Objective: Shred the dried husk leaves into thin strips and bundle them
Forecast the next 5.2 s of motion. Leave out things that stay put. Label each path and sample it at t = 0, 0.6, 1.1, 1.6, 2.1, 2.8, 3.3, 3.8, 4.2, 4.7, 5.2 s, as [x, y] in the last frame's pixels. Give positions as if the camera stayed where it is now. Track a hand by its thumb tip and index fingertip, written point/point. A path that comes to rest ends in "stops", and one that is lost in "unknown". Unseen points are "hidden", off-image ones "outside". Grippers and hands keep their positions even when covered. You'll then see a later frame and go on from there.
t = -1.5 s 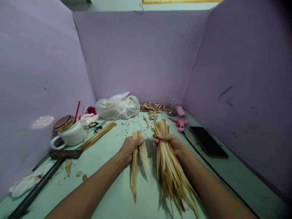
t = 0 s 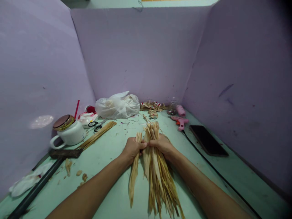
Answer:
large bundle of shredded husk strips: [158, 167] [162, 166] [177, 159] [194, 152] [158, 168] stops
pale wide husk leaves: [135, 163] [134, 162] [128, 157] [129, 157] [135, 165] [140, 165] [140, 164] [142, 162] [142, 160] stops
left hand: [149, 144]/[144, 145] [147, 142]/[144, 142] [137, 137]/[135, 136] [137, 136]/[135, 139] [152, 146]/[147, 148] [144, 133]/[150, 144] [145, 133]/[148, 142] [150, 144]/[148, 142] stops
right hand: [147, 145]/[143, 139] [152, 140]/[150, 138] unknown

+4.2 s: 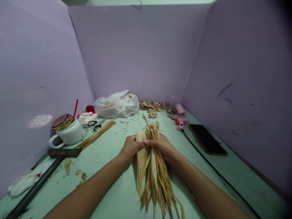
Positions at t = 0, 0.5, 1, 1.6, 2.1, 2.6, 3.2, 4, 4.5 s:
large bundle of shredded husk strips: [157, 167] [158, 166] [157, 166] [158, 166] [167, 161] [187, 157] [158, 165] [156, 167] [159, 165]
pale wide husk leaves: [141, 159] [140, 158] [140, 158] [141, 159] [137, 154] [136, 156] [140, 158] [140, 160] [136, 157]
left hand: [149, 145]/[147, 142] [146, 142]/[145, 141] [148, 143]/[146, 141] [148, 143]/[147, 141] [143, 140]/[141, 138] [143, 141]/[140, 139] [146, 145]/[145, 142] [148, 147]/[146, 145] [143, 143]/[142, 140]
right hand: [145, 143]/[146, 138] [146, 143]/[147, 138] [146, 144]/[145, 137] [147, 143]/[147, 137] [156, 137]/[157, 134] [173, 129]/[170, 124] [145, 143]/[146, 138] [146, 145]/[145, 139] [149, 141]/[148, 138]

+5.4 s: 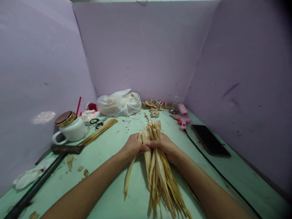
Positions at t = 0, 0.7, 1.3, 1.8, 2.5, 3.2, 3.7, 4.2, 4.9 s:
large bundle of shredded husk strips: [160, 167] [159, 166] [163, 165] [207, 158] [163, 165] [159, 166] stops
pale wide husk leaves: [144, 156] [143, 158] [133, 157] [133, 153] [143, 158] [135, 158] [134, 162] stops
left hand: [149, 149]/[147, 142] [147, 146]/[144, 145] [148, 143]/[146, 143] [143, 137]/[138, 138] [150, 144]/[146, 145] [148, 142]/[146, 143] [147, 145]/[145, 147] stops
right hand: [147, 144]/[146, 139] [149, 146]/[147, 140] [154, 141]/[152, 138] [191, 124]/[186, 122] [151, 141]/[153, 138] [148, 145]/[146, 141] [148, 146]/[144, 140] [149, 143]/[147, 138] [149, 144]/[147, 139]

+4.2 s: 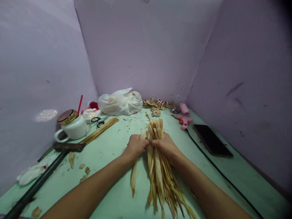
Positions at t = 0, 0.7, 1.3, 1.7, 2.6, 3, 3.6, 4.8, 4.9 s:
large bundle of shredded husk strips: [160, 165] [160, 166] [169, 157] [172, 159] [162, 166] [156, 167] [158, 166] stops
pale wide husk leaves: [136, 162] [135, 161] [128, 153] [130, 152] [137, 156] [141, 158] [145, 154] stops
left hand: [148, 143]/[146, 144] [148, 143]/[146, 145] [139, 131]/[136, 133] [143, 134]/[139, 135] [138, 127]/[147, 132] [145, 128]/[156, 132] [150, 139]/[148, 138] [151, 142]/[149, 144] [151, 140]/[148, 142]
right hand: [151, 142]/[149, 137] [151, 143]/[149, 138] [161, 134]/[162, 134] [160, 134]/[159, 131] [151, 138]/[155, 137] [147, 144]/[147, 140] [152, 143]/[151, 139] [150, 142]/[150, 138] [151, 142]/[150, 136]

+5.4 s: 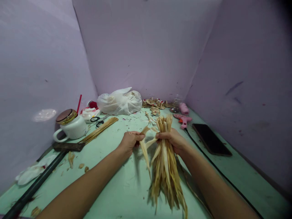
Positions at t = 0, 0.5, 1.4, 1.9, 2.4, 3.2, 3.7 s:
large bundle of shredded husk strips: [167, 161] [206, 158] [160, 164] [158, 164] [157, 164] [177, 163] [181, 161]
pale wide husk leaves: [144, 148] [136, 145] [150, 153] [148, 154] [146, 155] [141, 140] [142, 146]
left hand: [147, 136]/[143, 138] [142, 132]/[139, 134] [150, 143]/[147, 142] [148, 144]/[146, 143] [145, 144]/[146, 146] [142, 136]/[140, 138] [142, 135]/[141, 137]
right hand: [157, 137]/[158, 134] [182, 124]/[179, 121] [151, 142]/[151, 137] [150, 143]/[151, 141] [151, 142]/[151, 140] [167, 136]/[164, 131] [172, 132]/[171, 130]

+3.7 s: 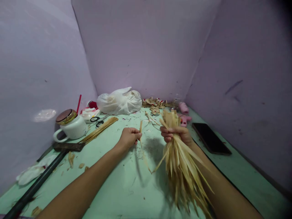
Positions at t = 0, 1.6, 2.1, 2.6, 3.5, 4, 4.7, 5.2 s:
large bundle of shredded husk strips: [180, 159] [159, 157] [169, 154] [161, 159] [158, 164] stops
small bunch of golden husk strips: [99, 131] [99, 131] [90, 119] [143, 151] [139, 158] [140, 156] [141, 158] [142, 159]
left hand: [141, 134]/[140, 136] [99, 125]/[97, 124] [92, 124]/[93, 121] [147, 135]/[152, 137] [148, 140]/[148, 140] [144, 136]/[147, 136] [149, 138]/[145, 138] [146, 134]/[146, 137]
right hand: [170, 131]/[170, 129] [150, 130]/[151, 131] [161, 124]/[164, 123] [152, 132]/[153, 133] [147, 138]/[150, 135] [150, 137]/[151, 133] [147, 137]/[149, 132] [149, 139]/[151, 137]

